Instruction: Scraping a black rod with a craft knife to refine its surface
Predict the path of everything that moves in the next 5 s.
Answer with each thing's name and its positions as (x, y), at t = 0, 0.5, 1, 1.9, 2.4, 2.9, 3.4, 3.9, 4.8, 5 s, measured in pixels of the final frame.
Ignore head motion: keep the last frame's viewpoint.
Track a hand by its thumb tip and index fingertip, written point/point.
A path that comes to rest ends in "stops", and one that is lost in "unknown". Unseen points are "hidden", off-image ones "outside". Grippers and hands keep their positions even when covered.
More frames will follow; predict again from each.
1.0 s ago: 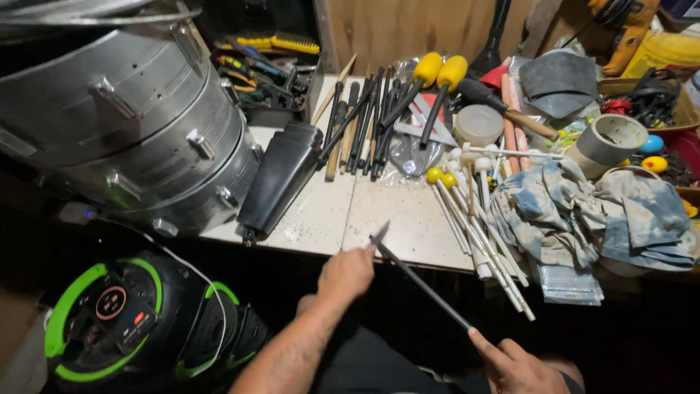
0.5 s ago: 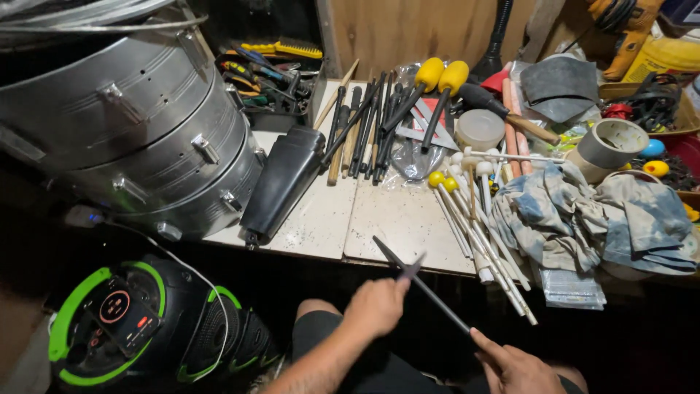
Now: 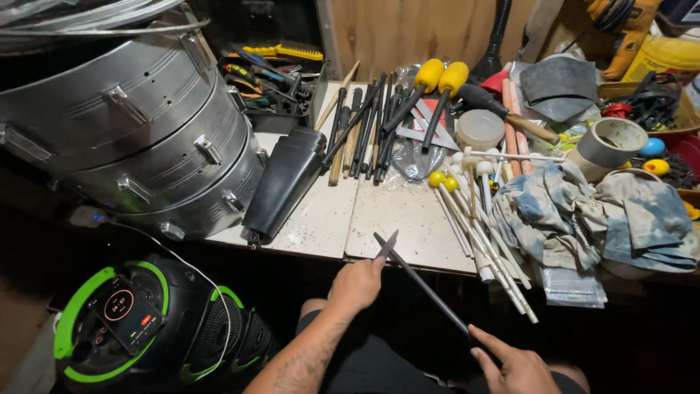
craft knife with purple blade: (384, 252) (402, 271) (369, 246) (408, 280) (368, 243) (399, 271) (380, 248) (410, 285) (363, 249) (340, 242)
long black rod: (430, 291) (431, 294) (438, 303) (430, 293) (435, 294) (430, 289) (429, 285) (429, 291) (428, 294) (433, 300)
left hand: (391, 265)/(382, 286) (397, 268)/(386, 288) (373, 254)/(364, 269) (400, 271)/(386, 292) (378, 255)/(366, 272) (392, 267)/(379, 283) (388, 265)/(381, 276) (404, 288)/(391, 299) (365, 258)/(357, 272) (340, 249)/(334, 264)
right hand: (478, 353)/(473, 323) (474, 345)/(469, 342) (479, 356)/(480, 334) (481, 349)/(479, 321) (485, 350)/(479, 321) (487, 354)/(478, 321) (482, 349)/(476, 320) (475, 346)/(472, 319) (477, 347)/(477, 323) (487, 354)/(490, 328)

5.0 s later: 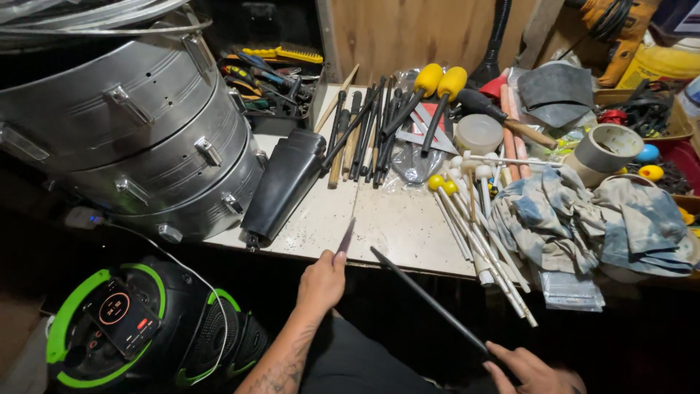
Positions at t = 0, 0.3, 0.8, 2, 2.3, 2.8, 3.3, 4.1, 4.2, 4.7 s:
craft knife with purple blade: (342, 247) (365, 253) (370, 252) (376, 262) (378, 285) (341, 245) (390, 313) (362, 267) (356, 281) (301, 265)
long black rod: (435, 306) (440, 310) (442, 313) (440, 306) (444, 307) (493, 300) (491, 307) (474, 307) (479, 310) (453, 294)
left hand: (343, 254)/(336, 270) (359, 257)/(352, 272) (368, 255)/(358, 271) (386, 274)/(375, 285) (375, 295)/(360, 309) (346, 262)/(339, 255) (390, 317)/(383, 324) (360, 280)/(358, 280) (350, 294)/(347, 296) (298, 290)/(292, 282)
right hand: (490, 361)/(493, 335) (491, 366)/(497, 342) (490, 361)/(491, 346) (487, 358)/(490, 346) (500, 362)/(504, 347) (539, 375)/(535, 364) (536, 385)/(531, 374) (526, 382)/(521, 371) (530, 385)/(522, 376) (504, 360)/(502, 350)

